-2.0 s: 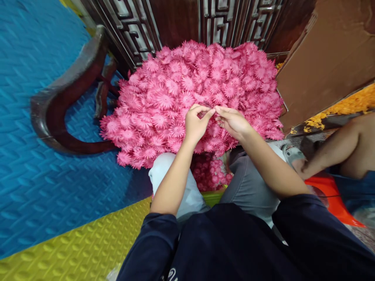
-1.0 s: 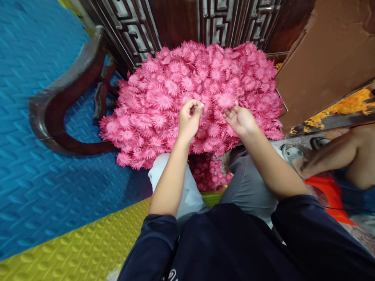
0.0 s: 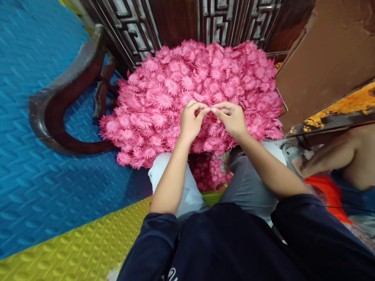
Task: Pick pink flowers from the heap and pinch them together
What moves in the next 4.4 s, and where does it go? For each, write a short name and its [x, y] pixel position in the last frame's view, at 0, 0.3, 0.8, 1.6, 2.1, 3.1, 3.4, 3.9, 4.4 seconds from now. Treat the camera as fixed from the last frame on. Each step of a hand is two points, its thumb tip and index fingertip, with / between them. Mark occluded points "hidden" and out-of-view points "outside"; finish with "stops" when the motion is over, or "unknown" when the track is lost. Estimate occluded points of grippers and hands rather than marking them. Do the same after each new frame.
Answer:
stack of pink fabric flowers: [211, 109] [212, 109] [213, 108] [215, 109] [214, 109] [212, 111] [210, 111] [222, 108] hidden
left hand: [209, 108]/[209, 112] [211, 107]/[210, 111] [212, 106]/[211, 109] [181, 92]/[184, 98] [212, 109]/[208, 107] [210, 110]/[211, 111] [207, 109]/[208, 110] [167, 93]/[168, 95] [215, 109]/[211, 108]
right hand: [208, 107]/[212, 111] [210, 105]/[213, 111] [211, 105]/[214, 112] [216, 107]/[217, 110] [216, 107]/[215, 111] [209, 106]/[212, 114] [208, 106]/[211, 114] [219, 98]/[222, 109] unknown

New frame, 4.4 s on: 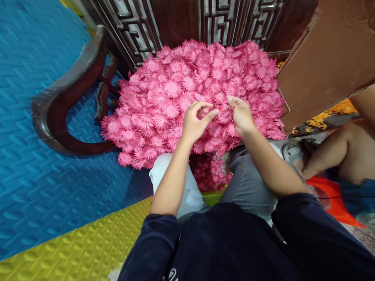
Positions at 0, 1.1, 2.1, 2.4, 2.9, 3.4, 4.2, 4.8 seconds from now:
stack of pink fabric flowers: hidden [198, 105] [203, 106] [203, 106] [214, 93] [205, 104] [202, 105] [204, 99]
left hand: [217, 109]/[212, 109] [198, 103]/[191, 99] [200, 104]/[201, 105] [199, 102]/[200, 105] [183, 97]/[184, 101] [203, 104]/[202, 106] [200, 106]/[199, 109] [191, 93]/[191, 104]

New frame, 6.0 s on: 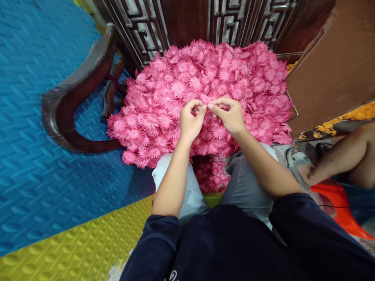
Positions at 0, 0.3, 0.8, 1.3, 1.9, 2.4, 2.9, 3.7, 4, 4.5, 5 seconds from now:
stack of pink fabric flowers: [207, 105] [209, 106] [210, 106] [209, 106] [207, 105] [210, 105] [221, 97] [223, 108] [215, 109] [208, 106] [211, 107]
left hand: [210, 103]/[204, 109] [212, 105]/[208, 107] [213, 106]/[209, 107] [201, 98]/[197, 105] [209, 102]/[205, 106] [208, 101]/[205, 106] [197, 98]/[197, 103] [219, 110]/[214, 107] [214, 110]/[213, 109] [205, 106]/[203, 106] [210, 106]/[207, 107]

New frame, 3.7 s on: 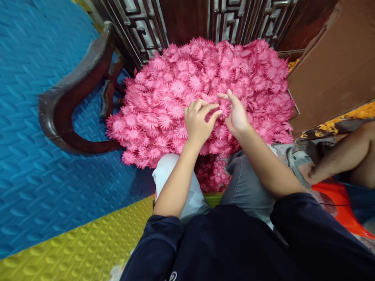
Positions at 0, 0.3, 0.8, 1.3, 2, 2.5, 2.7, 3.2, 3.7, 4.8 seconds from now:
stack of pink fabric flowers: [224, 108] [215, 108] [208, 105] stops
left hand: [220, 109]/[215, 106] [214, 110]/[213, 108] [205, 105]/[203, 106] [210, 105]/[207, 106] [206, 103]/[207, 107] [208, 106]/[207, 109] [207, 108]/[207, 112] [206, 107]/[206, 112] [209, 103]/[206, 109] [206, 102]/[206, 109]
right hand: [230, 87]/[212, 95] [222, 86]/[208, 98] [209, 102]/[210, 104] [209, 103]/[211, 111] [208, 105]/[209, 106] [208, 105]/[209, 110] [207, 107]/[209, 112] [208, 106]/[207, 110] [209, 106]/[208, 108] [209, 102]/[211, 105]

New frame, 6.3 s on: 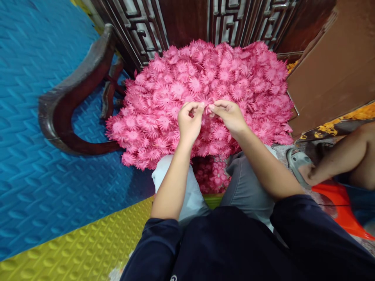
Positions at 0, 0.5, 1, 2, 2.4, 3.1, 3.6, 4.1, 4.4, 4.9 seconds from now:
stack of pink fabric flowers: [207, 108] [209, 107] [214, 104] [207, 107] [223, 98] [212, 108] [210, 109] [209, 107] [214, 106] [232, 95]
pink fabric flower: hidden hidden hidden [198, 106] [162, 95] hidden hidden hidden hidden hidden
left hand: [204, 100]/[204, 110] [198, 99]/[197, 111] [175, 94]/[175, 100] [195, 107]/[196, 110] [156, 101]/[159, 101] [210, 107]/[208, 109] [209, 109]/[207, 110] [211, 106]/[204, 113] [215, 110]/[208, 115] [189, 94]/[187, 103]
right hand: [206, 104]/[210, 108] [211, 102]/[214, 106] [216, 103]/[219, 105] [206, 108]/[208, 108] [223, 98]/[222, 99] [209, 108]/[209, 109] [208, 108]/[208, 109] [209, 106]/[209, 110] [214, 101]/[210, 107] [235, 85]/[228, 94]

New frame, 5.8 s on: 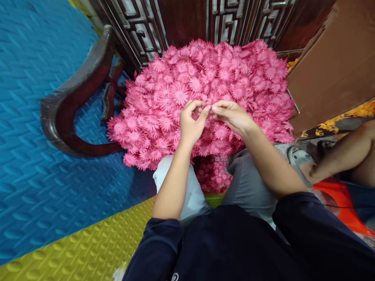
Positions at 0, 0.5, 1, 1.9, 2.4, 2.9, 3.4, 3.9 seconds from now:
stack of pink fabric flowers: [211, 108] [209, 107] [220, 100] hidden hidden hidden hidden hidden
stack of pink fabric flowers: hidden hidden hidden hidden [255, 98] [235, 97] [219, 106] [225, 106]
left hand: [212, 105]/[207, 110] [201, 102]/[199, 113] [157, 96]/[161, 103] [178, 102]/[174, 97] [187, 101]/[186, 101] [207, 103]/[202, 100] [210, 104]/[196, 101] [202, 102]/[192, 101]
right hand: [212, 109]/[213, 109] [210, 109]/[209, 110] [221, 98]/[222, 99] [252, 110]/[253, 106] [252, 96]/[252, 98] [232, 84]/[232, 98] [220, 90]/[217, 100] [224, 87]/[218, 94]

